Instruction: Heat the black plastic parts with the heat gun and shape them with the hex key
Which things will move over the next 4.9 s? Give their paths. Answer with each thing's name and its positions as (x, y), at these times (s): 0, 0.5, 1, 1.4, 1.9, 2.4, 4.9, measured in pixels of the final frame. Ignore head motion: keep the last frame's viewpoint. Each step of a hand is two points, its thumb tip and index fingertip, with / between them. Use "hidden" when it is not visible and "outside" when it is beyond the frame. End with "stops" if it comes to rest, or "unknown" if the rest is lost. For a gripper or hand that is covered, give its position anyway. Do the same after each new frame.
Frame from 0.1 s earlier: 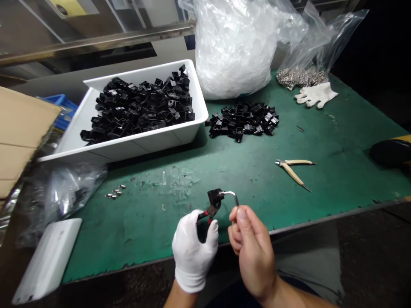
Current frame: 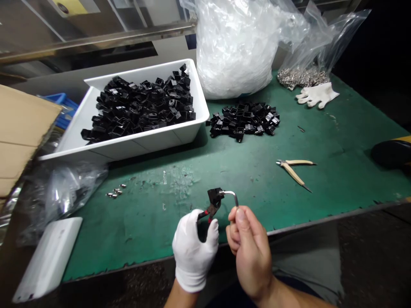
red and black handled pliers: (209, 213) (206, 210) (207, 208) (205, 204) (204, 209) (202, 214) hidden
metal hex key: (235, 196) (231, 193) (230, 191) (228, 190) (224, 192) (221, 193) (86, 211)
black plastic part: (215, 196) (212, 191) (211, 189) (209, 186) (208, 188) (206, 190) hidden
small metal insert: hidden hidden hidden hidden hidden (213, 187) (66, 222)
left hand: (211, 221)/(200, 212) (210, 218)/(198, 210) (210, 216)/(197, 209) (206, 214)/(197, 209) unknown
right hand: (243, 211)/(230, 224) (236, 208)/(223, 220) (234, 206)/(222, 218) (211, 206)/(213, 193) (189, 214)/(195, 207) (201, 206)/(197, 205) (91, 216)/(102, 208)

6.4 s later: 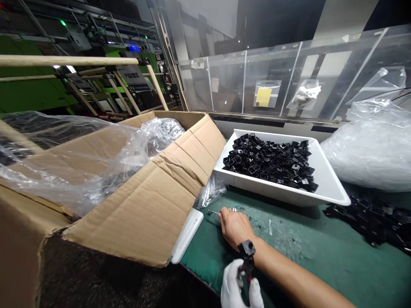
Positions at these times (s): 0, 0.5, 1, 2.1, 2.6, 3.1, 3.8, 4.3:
red and black handled pliers: (247, 268) (246, 268) hidden (208, 224) (209, 223) (212, 224) (214, 229) (216, 229)
metal hex key: (216, 213) (217, 207) (294, 229) (261, 235) (221, 211) (224, 212) (226, 217) (231, 217)
right hand: (218, 219)/(222, 217) (222, 213)/(224, 214) (304, 237)/(298, 243) (271, 241)/(263, 250) (219, 217)/(221, 216) (224, 218)/(225, 220) (227, 224)/(229, 225) (235, 222)/(234, 225)

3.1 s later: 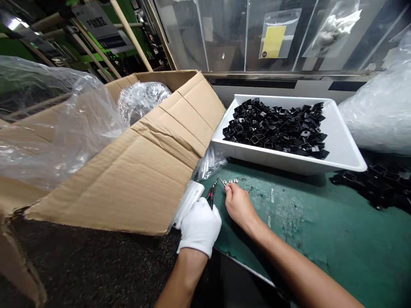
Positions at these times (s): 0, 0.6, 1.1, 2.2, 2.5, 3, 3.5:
red and black handled pliers: (211, 194) (213, 199) (215, 198) (336, 199) (387, 199) (406, 196) outside
metal hex key: (223, 183) (225, 188) (231, 188) (370, 236) outside outside outside
right hand: (223, 189)/(224, 190) (226, 194)/(228, 194) (235, 192)/(234, 194) (392, 254)/(373, 248) outside outside outside

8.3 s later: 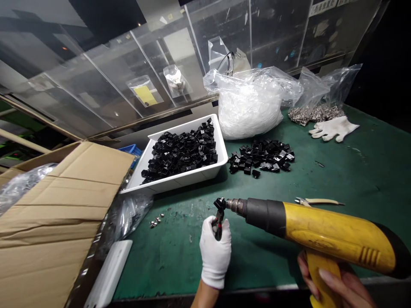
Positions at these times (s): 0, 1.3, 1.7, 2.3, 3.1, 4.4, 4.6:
left hand: (224, 220)/(218, 221) (225, 221)/(218, 220) (225, 221)/(218, 221) (225, 220)/(218, 221) (225, 221)/(218, 221) (218, 230)/(229, 231) (217, 229)/(229, 232)

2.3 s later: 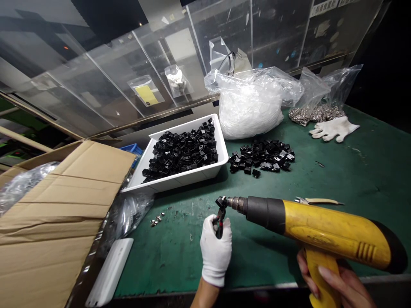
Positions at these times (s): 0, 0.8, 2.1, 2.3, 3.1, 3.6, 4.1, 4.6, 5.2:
red and black handled pliers: (220, 220) (220, 219) (218, 228) stops
black plastic part: (222, 202) (222, 201) (221, 210) (220, 209) (222, 211) stops
yellow heat gun: (320, 229) (319, 228) (320, 227) (319, 223) stops
left hand: (225, 219)/(218, 219) (226, 220)/(218, 219) (219, 228)/(229, 230) (217, 228)/(230, 230) (220, 229)/(231, 231) (220, 229)/(231, 231) (222, 230)/(231, 231) (222, 232)/(230, 231) (222, 232)/(228, 229)
right hand: (319, 264)/(303, 268) (319, 264)/(301, 264) (323, 264)/(305, 271) (322, 260)/(303, 255) (324, 260)/(304, 248) (323, 259)/(303, 248) (323, 260)/(304, 250) stops

